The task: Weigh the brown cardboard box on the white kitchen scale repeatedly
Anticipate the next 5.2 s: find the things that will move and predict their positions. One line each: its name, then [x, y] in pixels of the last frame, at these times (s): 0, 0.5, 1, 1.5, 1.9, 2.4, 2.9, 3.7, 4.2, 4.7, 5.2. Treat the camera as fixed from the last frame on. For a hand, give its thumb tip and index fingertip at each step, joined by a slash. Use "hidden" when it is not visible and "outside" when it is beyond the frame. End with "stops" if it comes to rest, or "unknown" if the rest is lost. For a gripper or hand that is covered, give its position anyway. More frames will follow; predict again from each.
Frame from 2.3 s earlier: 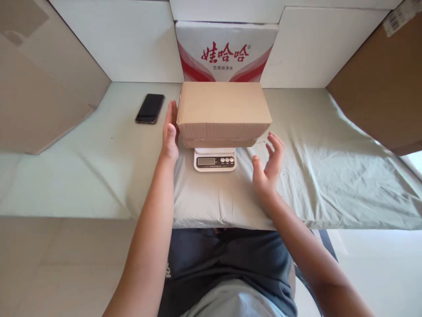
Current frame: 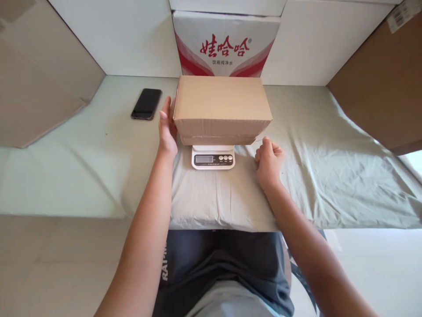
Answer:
left hand: [156, 110]/[174, 91] [156, 112]/[172, 92] [156, 110]/[173, 91] [151, 110]/[169, 90] [149, 104]/[168, 92] [150, 108]/[165, 113] [161, 114]/[165, 124] [161, 109]/[163, 125] [166, 107]/[166, 125] [171, 109]/[166, 128] [171, 111]/[166, 128]
right hand: [265, 130]/[271, 155] [283, 125]/[274, 154] [282, 125]/[273, 154] [281, 125]/[273, 154] [280, 125]/[272, 154] [278, 125]/[272, 153] [276, 125]/[271, 153] [307, 112]/[295, 149] [272, 117]/[267, 132] [266, 122]/[262, 128] [266, 119]/[263, 129]

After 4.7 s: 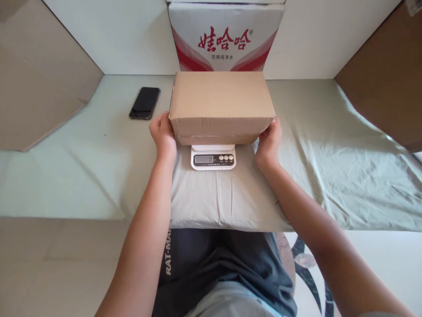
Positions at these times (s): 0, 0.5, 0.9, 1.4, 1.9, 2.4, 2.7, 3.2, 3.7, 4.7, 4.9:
right hand: [268, 119]/[264, 126] [269, 116]/[265, 127] [270, 114]/[261, 120] [274, 118]/[252, 120] [277, 117]/[251, 109] [279, 117]/[253, 107] [278, 117]/[253, 110] [278, 117]/[253, 109] [288, 116]/[267, 108] [280, 117]/[254, 116] [279, 118]/[252, 116]

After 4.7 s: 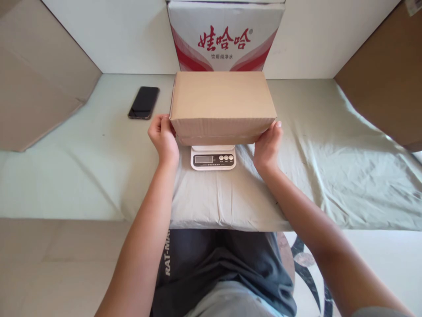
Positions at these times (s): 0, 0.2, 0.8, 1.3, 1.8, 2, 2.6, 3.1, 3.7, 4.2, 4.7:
small brown cardboard box: [222, 108] [222, 108] [222, 108] [222, 108] [222, 108] [222, 108] [222, 108] [222, 108] [222, 108] [221, 109] [220, 95]
left hand: [162, 107]/[169, 126] [164, 109]/[170, 126] [163, 109]/[170, 127] [163, 110]/[169, 126] [164, 110]/[167, 130] [163, 109]/[167, 130] [163, 108]/[167, 131] [159, 106]/[165, 126] [159, 107]/[164, 126] [163, 108]/[167, 128] [161, 106]/[171, 113]
right hand: [280, 117]/[254, 116] [279, 118]/[252, 116] [277, 120]/[254, 112] [277, 120]/[253, 114] [272, 122]/[252, 113] [272, 121]/[252, 112] [271, 123]/[250, 114] [275, 119]/[255, 107] [279, 117]/[257, 104] [275, 120]/[253, 110] [272, 109]/[253, 95]

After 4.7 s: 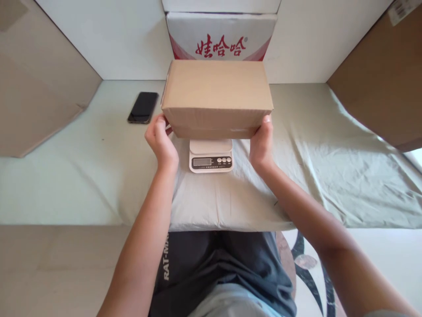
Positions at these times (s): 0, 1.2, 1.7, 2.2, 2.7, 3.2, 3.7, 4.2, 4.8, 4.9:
small brown cardboard box: [217, 100] [213, 90] [211, 55] [214, 105] [214, 113] stops
left hand: [159, 109]/[169, 116] [176, 93]/[186, 102] [153, 89]/[170, 86] unknown
right hand: [267, 113]/[248, 99] [238, 93]/[234, 92] [254, 70]/[247, 65] [247, 138]/[247, 111] [245, 139]/[245, 110] [267, 126]/[260, 105] [259, 129]/[248, 111] [261, 127]/[250, 110] [261, 126]/[243, 114] [260, 126]/[242, 115]

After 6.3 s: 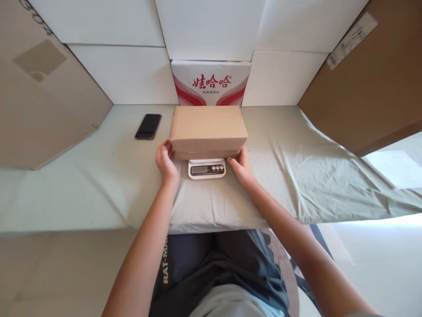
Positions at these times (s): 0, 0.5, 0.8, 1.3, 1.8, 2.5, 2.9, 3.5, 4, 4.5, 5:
right hand: [227, 159]/[231, 142] [225, 161]/[232, 142] [222, 162]/[232, 143] [216, 164]/[232, 150] [218, 165]/[235, 150] [214, 165]/[227, 152] [214, 165]/[225, 153] [216, 165]/[226, 155] [216, 165]/[226, 154] [216, 165]/[225, 154] [221, 165]/[228, 151]

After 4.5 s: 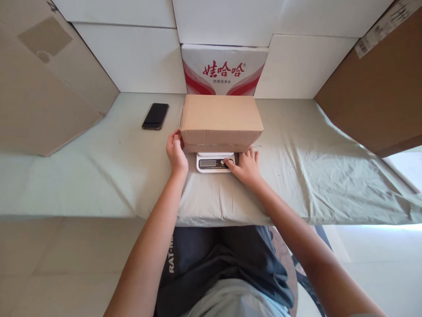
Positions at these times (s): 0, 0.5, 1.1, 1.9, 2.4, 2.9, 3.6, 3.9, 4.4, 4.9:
left hand: [173, 131]/[180, 131] [172, 130]/[179, 130] [178, 132]/[185, 139] [177, 131]/[184, 139] [175, 132]/[184, 136] [178, 131]/[185, 137] [176, 133]/[184, 136] [176, 132]/[185, 139] [177, 133]/[185, 141] [176, 136]/[183, 130]
right hand: [224, 159]/[234, 148] [229, 159]/[237, 146] [235, 156]/[237, 146] [222, 158]/[243, 144] [222, 158]/[236, 147] [237, 149]/[238, 137] [244, 147]/[242, 128] [244, 148]/[241, 130] [247, 145]/[241, 129] [250, 149]/[244, 130]

